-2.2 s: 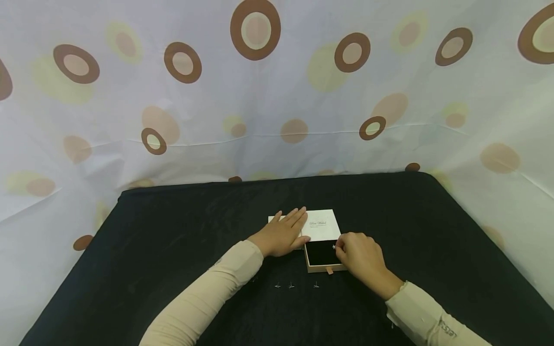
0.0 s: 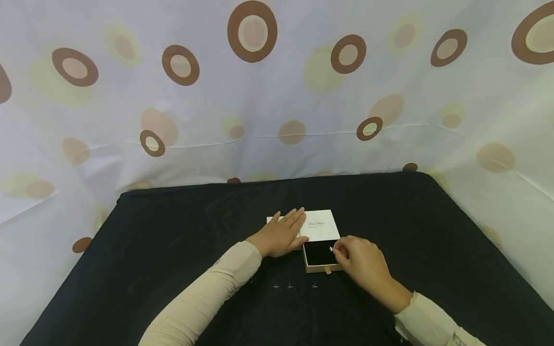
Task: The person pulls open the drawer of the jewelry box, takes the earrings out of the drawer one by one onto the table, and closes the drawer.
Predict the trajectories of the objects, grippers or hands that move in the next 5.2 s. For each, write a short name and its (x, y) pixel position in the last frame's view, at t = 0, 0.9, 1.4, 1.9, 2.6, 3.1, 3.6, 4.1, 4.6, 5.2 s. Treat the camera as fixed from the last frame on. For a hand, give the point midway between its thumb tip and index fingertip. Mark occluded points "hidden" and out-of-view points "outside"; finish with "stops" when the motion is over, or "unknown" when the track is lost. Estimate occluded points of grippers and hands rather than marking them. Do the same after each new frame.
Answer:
small silver earring: (332, 249) (328, 262) (322, 273) (321, 282) stops
right hand: (338, 249) (336, 262) (330, 271) (328, 280) (329, 283) (329, 281) (328, 283) (328, 283) (326, 273) (336, 271)

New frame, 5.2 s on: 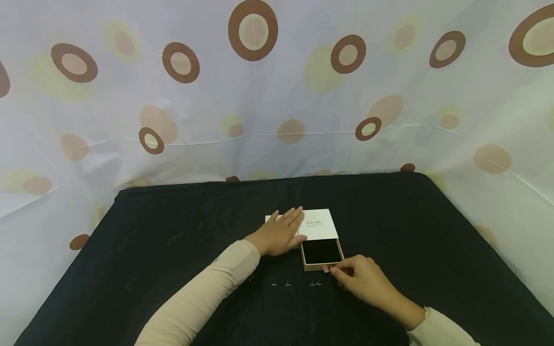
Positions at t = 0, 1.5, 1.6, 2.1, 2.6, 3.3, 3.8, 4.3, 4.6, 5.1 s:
right hand: (334, 270) (325, 270) (326, 270) (326, 270) (326, 270) (326, 269) stops

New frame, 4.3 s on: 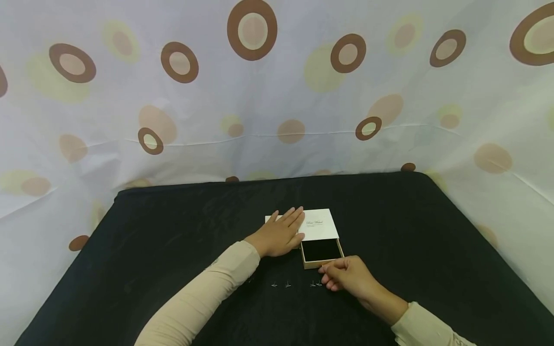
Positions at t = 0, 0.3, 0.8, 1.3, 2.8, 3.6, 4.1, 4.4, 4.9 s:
right hand: (326, 267) (325, 266) (325, 266) (325, 264) (323, 259) (322, 256) (322, 255) stops

